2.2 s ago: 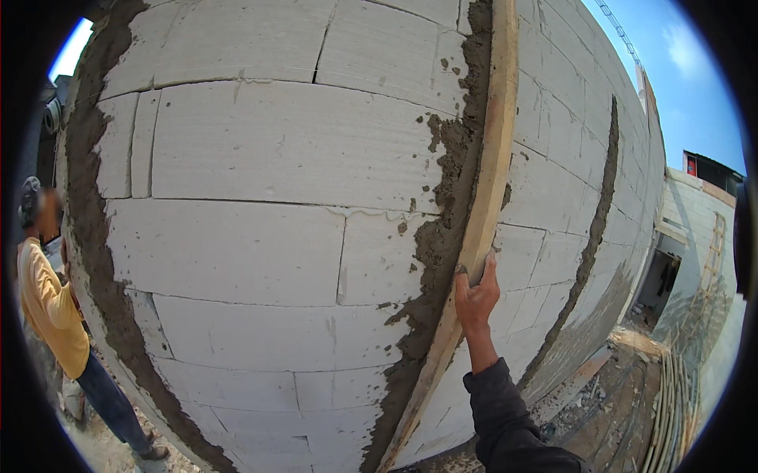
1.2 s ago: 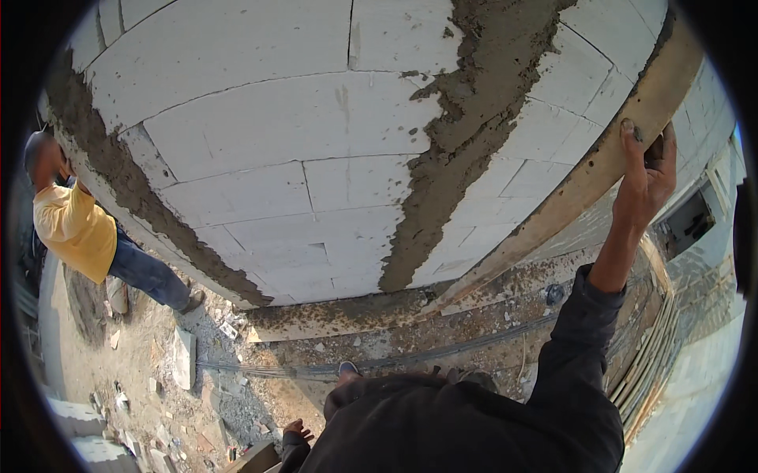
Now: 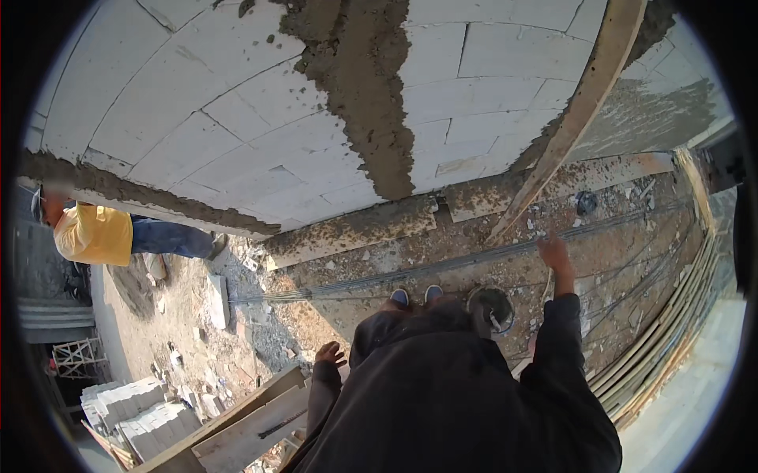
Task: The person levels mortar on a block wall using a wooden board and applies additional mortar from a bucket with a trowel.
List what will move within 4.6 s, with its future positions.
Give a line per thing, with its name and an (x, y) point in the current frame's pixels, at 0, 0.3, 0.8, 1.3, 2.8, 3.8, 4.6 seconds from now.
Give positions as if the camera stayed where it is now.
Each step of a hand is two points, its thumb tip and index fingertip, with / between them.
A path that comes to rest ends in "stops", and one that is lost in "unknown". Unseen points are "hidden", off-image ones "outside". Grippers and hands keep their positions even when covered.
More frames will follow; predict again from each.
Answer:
mortar bucket with blue handle: (490, 311) (490, 311) (490, 311) (490, 311) (482, 315) (483, 303) (385, 275)
metal trowel: (494, 319) (494, 319) (494, 319) (486, 321) (522, 318) (517, 303) (421, 209)
left hand: (335, 349)/(333, 345) (334, 321)/(329, 316) (318, 386)/(321, 374) (325, 410)/(324, 400) (345, 394)/(340, 396) (348, 385)/(346, 378) (398, 315)/(382, 292)
right hand: (541, 243)/(544, 229) (480, 333)/(479, 323) (494, 325)/(498, 323) (490, 331)/(491, 329) (505, 329)/(502, 335) (496, 314)/(493, 315) (405, 270)/(403, 268)

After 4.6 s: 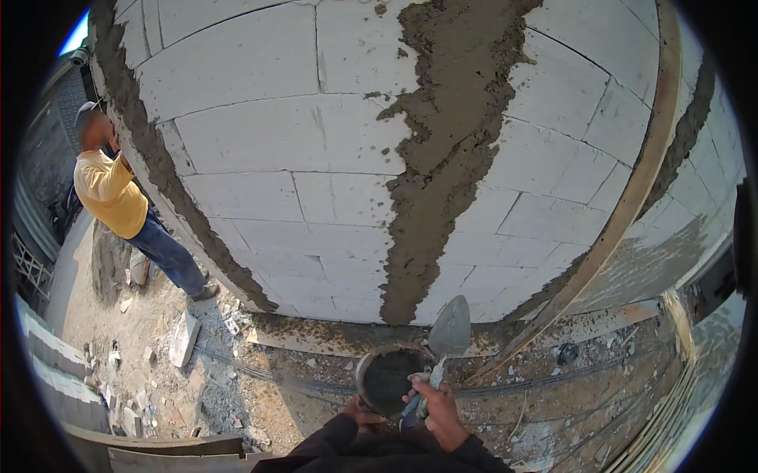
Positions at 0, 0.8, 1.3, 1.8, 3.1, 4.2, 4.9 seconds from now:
mortar bucket with blue handle: (393, 381) (350, 415) (298, 381) (265, 365) (255, 377) (271, 371) (261, 376)
metal trowel: (448, 333) (376, 396) (317, 371) (281, 371) outside (270, 382) (397, 209)
left hand: (386, 420)/(374, 397) (340, 433)/(329, 421) (290, 403)/(276, 381) (250, 383)/(245, 363) (229, 389)/(229, 376) (242, 382)/(245, 367) (231, 385)/(229, 377)
right hand: (418, 380)/(416, 378) (409, 397)/(407, 388) (318, 385)/(320, 380) (288, 385)/(295, 377) (402, 409)/(445, 430) (288, 403)/(286, 409) (347, 246)/(367, 243)

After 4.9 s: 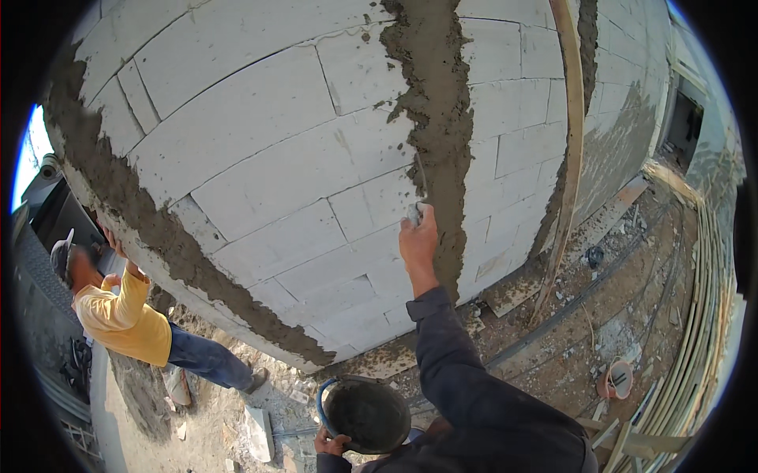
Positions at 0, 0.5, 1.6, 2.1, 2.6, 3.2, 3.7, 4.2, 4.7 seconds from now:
mortar bucket with blue handle: (365, 415) (363, 404) (356, 437) (322, 454) (307, 448) (337, 465) (355, 470) (322, 449) (349, 467)
metal trowel: (420, 187) (380, 406) (369, 406) (348, 431) (338, 432) (283, 469) (282, 385) (329, 443) (324, 467)
left hand: (346, 440)/(338, 434) (353, 432)/(345, 425) (376, 456)/(348, 450) (338, 471)/(316, 463) (322, 464)/(307, 462) outside outside (339, 459)/(331, 463) outside
right hand: (404, 228)/(418, 217) (401, 413)/(395, 406) (384, 399)/(383, 395) (355, 424)/(354, 419) (353, 420)/(353, 416) (298, 454)/(293, 450) (302, 384)/(296, 379) (340, 428)/(335, 427) (328, 445)/(332, 446)

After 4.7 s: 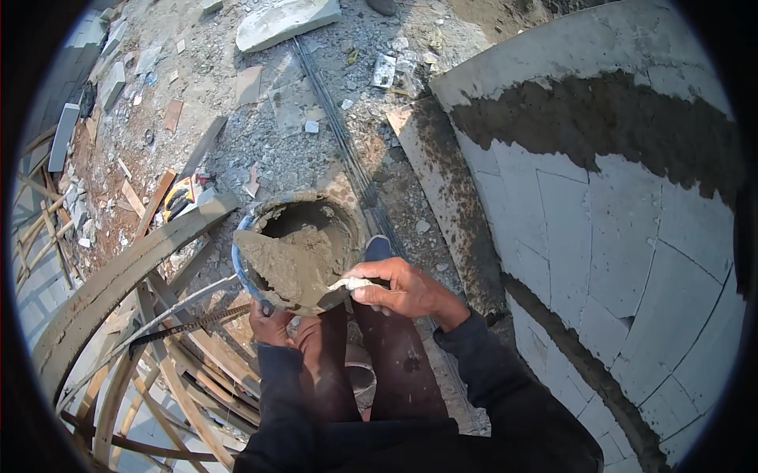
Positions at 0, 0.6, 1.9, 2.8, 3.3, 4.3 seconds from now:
mortar bucket with blue handle: (301, 251) (310, 283) (343, 327) (274, 315) (316, 330) (284, 327)
metal trowel: (296, 272) (376, 271) (354, 347) (370, 244) (419, 327) (558, 124)
left hand: (288, 307)/(273, 288) (298, 334)/(278, 301) (320, 391)/(308, 352) (254, 369)/(233, 335) (296, 388)/(262, 338) (265, 378)/(246, 344)
right hand: (362, 286)/(357, 279) (434, 309)/(439, 287) (409, 373)/(407, 355) (450, 268)/(444, 275) (473, 366)/(485, 347) (553, 164)/(555, 171)

